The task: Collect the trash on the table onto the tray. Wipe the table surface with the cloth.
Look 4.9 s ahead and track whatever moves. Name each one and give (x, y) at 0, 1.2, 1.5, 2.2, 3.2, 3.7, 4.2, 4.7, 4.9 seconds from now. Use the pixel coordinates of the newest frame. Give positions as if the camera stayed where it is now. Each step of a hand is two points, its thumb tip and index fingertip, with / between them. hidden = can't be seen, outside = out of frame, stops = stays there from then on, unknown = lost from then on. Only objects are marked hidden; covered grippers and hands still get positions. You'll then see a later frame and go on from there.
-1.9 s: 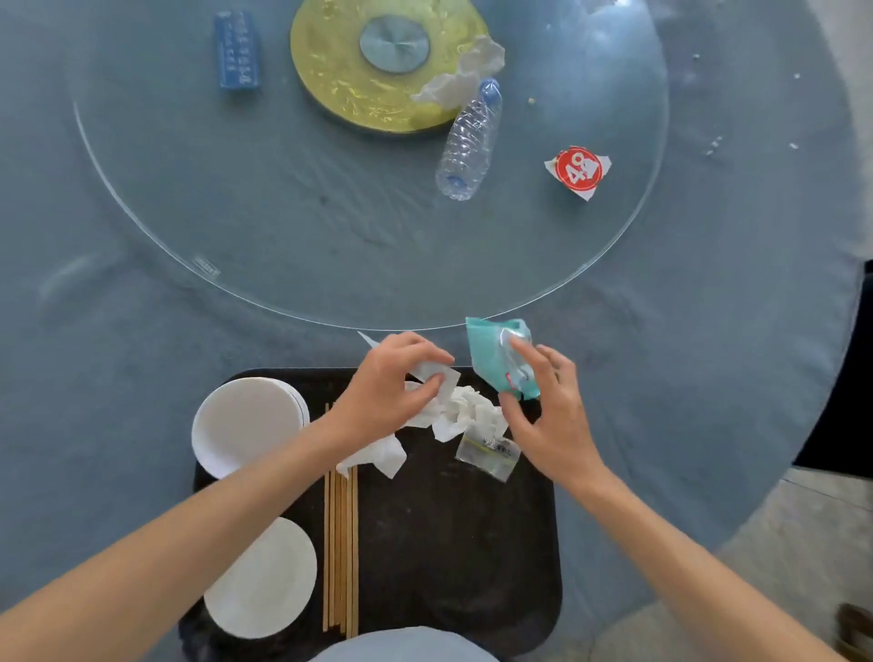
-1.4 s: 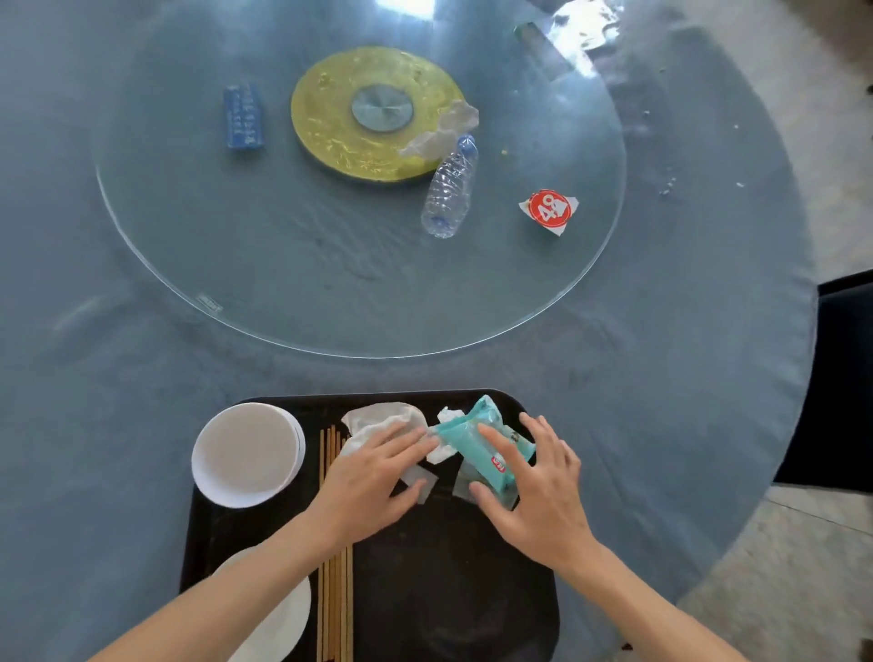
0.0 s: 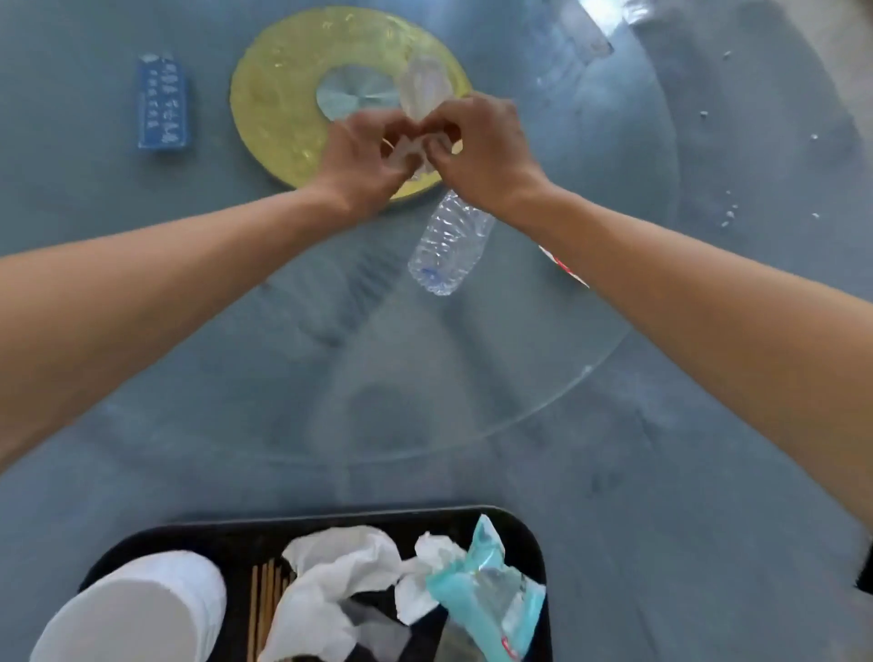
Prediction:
crumpled white tissue: (420, 116) (378, 610) (387, 640) stops
clear plastic bottle with blue cap: (454, 235) (454, 235) (454, 235) (465, 220) outside outside outside stops
left hand: (420, 145)/(420, 143) outside/(356, 653) (331, 644)/(338, 557) (451, 246)/(416, 227) outside outside outside unknown
right hand: (437, 137)/(422, 131) outside/(379, 642) (409, 630)/(412, 581) (468, 239)/(495, 230) outside outside outside unknown

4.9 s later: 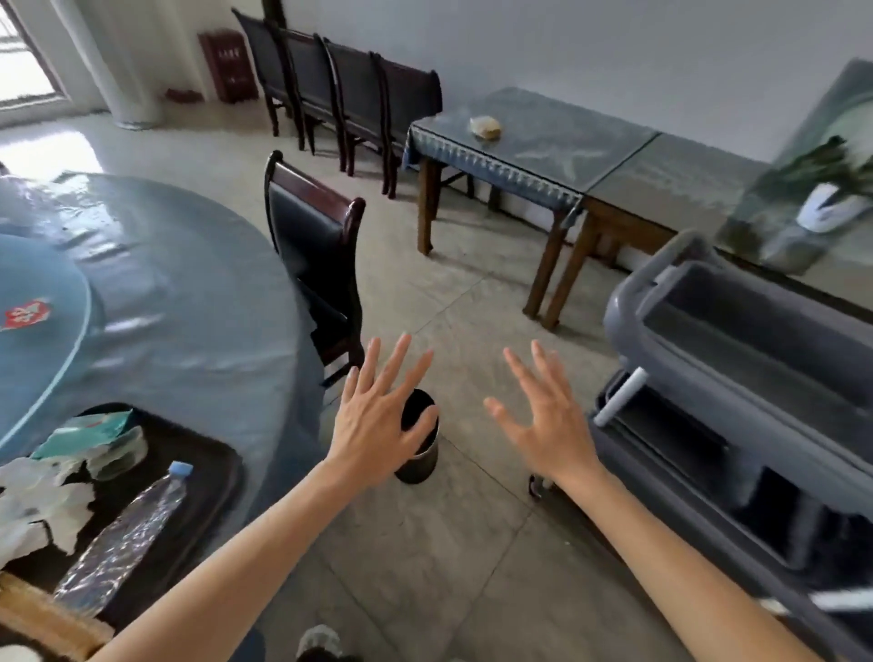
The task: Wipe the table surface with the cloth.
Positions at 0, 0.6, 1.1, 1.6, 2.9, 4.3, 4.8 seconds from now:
white wiping cloth: hidden outside outside outside (860, 516) hidden hidden
left hand: (435, 404)/(428, 349) (748, 440)/(762, 390) outside outside (841, 486)/(853, 495) unknown
right hand: (488, 397)/(510, 343) (814, 466)/(860, 435) outside outside outside unknown

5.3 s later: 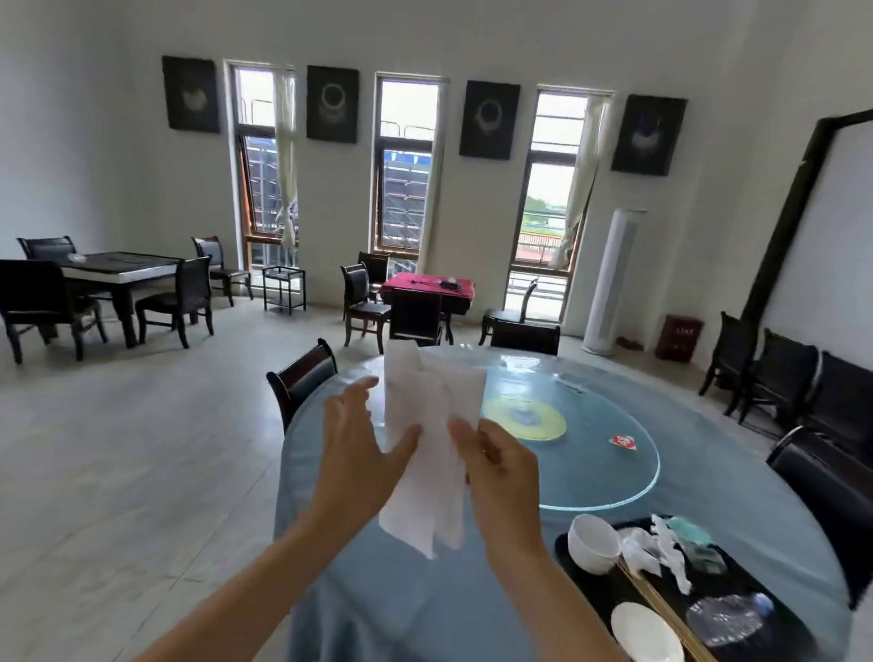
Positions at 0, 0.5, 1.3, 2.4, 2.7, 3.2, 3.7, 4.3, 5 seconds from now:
white wiping cloth: (430, 444) (362, 386) (332, 363) (329, 391) (331, 403) (348, 456) (388, 454) (398, 434) (391, 523)
left hand: (418, 428)/(383, 383) (367, 345)/(372, 349) (323, 316)/(327, 326) (284, 336)/(279, 348) (292, 347)/(293, 355) (306, 403)/(304, 404) (328, 422)/(328, 422) (327, 415)/(329, 412) (387, 548)/(398, 530)
right hand: (452, 424)/(452, 453) (379, 362)/(361, 356) (366, 355)/(357, 357) (403, 418)/(406, 432) (405, 429)/(407, 434) (429, 483)/(429, 486) (468, 471)/(468, 487) (475, 471)/(473, 464) (430, 530)/(434, 513)

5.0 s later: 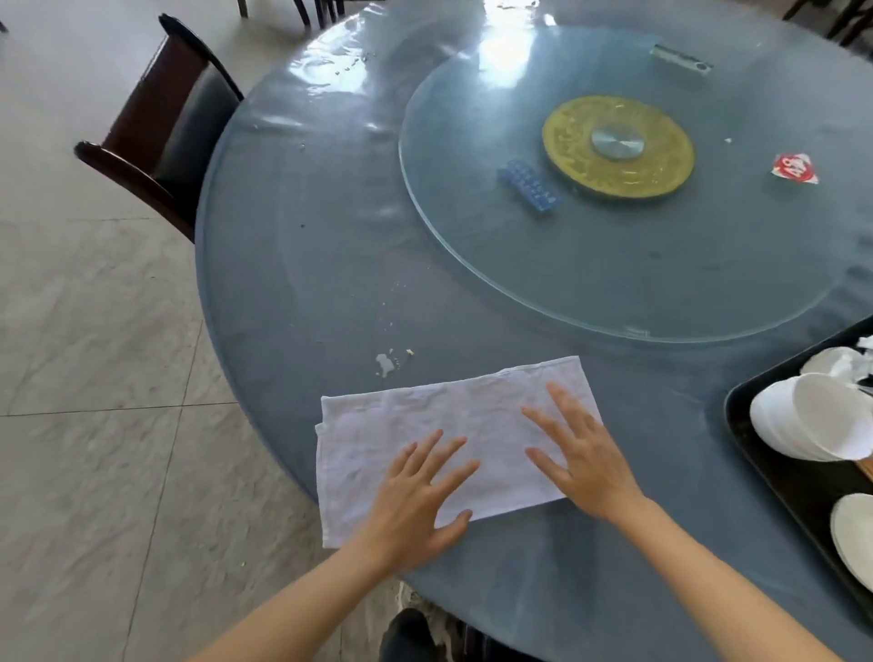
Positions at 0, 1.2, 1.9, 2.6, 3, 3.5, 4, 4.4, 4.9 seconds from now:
white wiping cloth: (457, 448) (382, 353) (321, 249) (296, 153) (300, 129) (310, 94) (325, 66) (335, 51) (355, 35)
left hand: (469, 511)/(477, 464) (386, 405)/(386, 359) (320, 291)/(327, 253) (286, 187)/(301, 154) (286, 157)/(304, 129) (292, 116)/(314, 95) (306, 86)/(329, 66) (315, 66)/(340, 51) (333, 48)/(358, 35)
right hand: (531, 448)/(527, 408) (415, 390)/(392, 346) (348, 284)/(336, 246) (307, 183)/(309, 152) (303, 156)/(314, 130) (305, 117)/(322, 98) (317, 85)/(337, 69) (325, 68)/(348, 57) (343, 50)/(365, 40)

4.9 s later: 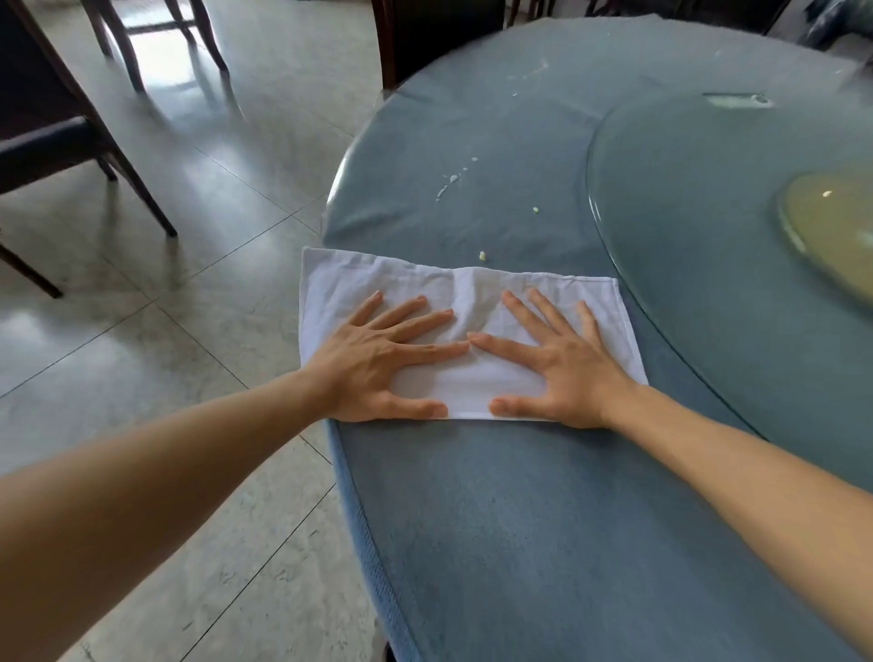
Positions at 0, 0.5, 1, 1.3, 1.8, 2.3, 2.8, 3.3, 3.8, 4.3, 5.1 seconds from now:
white wiping cloth: (467, 341) (454, 286) (453, 203) (459, 153) (471, 113) (470, 107) (496, 77) (522, 57) (555, 43) (587, 31) (644, 27)
left hand: (443, 403)/(469, 336) (432, 338)/(461, 282) (430, 235)/(458, 199) (435, 179)/(462, 150) (448, 131)/(476, 109) (442, 138)/(477, 104) (467, 94)/(503, 74) (494, 71)/(529, 59) (524, 47)/(559, 44) (557, 34)/(591, 36) (618, 27)/(652, 29)
right hand: (491, 398)/(474, 331) (475, 339)/(466, 280) (463, 241)/(465, 199) (462, 189)/(467, 154) (472, 139)/(481, 113) (472, 155)/(484, 112) (492, 109)/(508, 85) (514, 79)/(532, 64) (541, 69)/(563, 50) (570, 44)/(594, 37) (624, 38)/(652, 36)

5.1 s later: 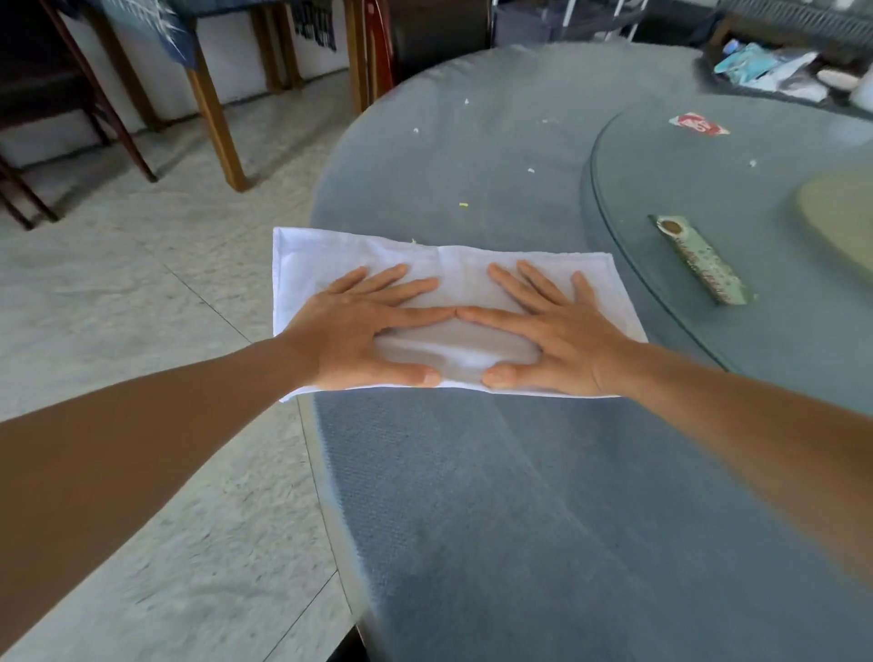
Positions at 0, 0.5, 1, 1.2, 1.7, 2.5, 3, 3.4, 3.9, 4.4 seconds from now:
white wiping cloth: (454, 317) (445, 233) (449, 165) (454, 145) (476, 108) (530, 72) (566, 58) (593, 50) (614, 51) (619, 51)
left hand: (437, 373)/(459, 303) (421, 272)/(455, 229) (430, 192)/(461, 166) (437, 168)/(467, 149) (457, 124)/(490, 110) (510, 81)/(541, 77) (547, 64)/(574, 62) (573, 57)/(602, 55) (598, 50)/(624, 53) (603, 47)/(628, 54)
right hand: (488, 375)/(463, 305) (464, 280)/(459, 230) (461, 195)/(466, 167) (463, 171)/(470, 148) (479, 128)/(494, 112) (527, 84)/(542, 77) (560, 65)/(575, 61) (584, 54)/(603, 53) (602, 59)/(625, 57) (610, 53)/(632, 58)

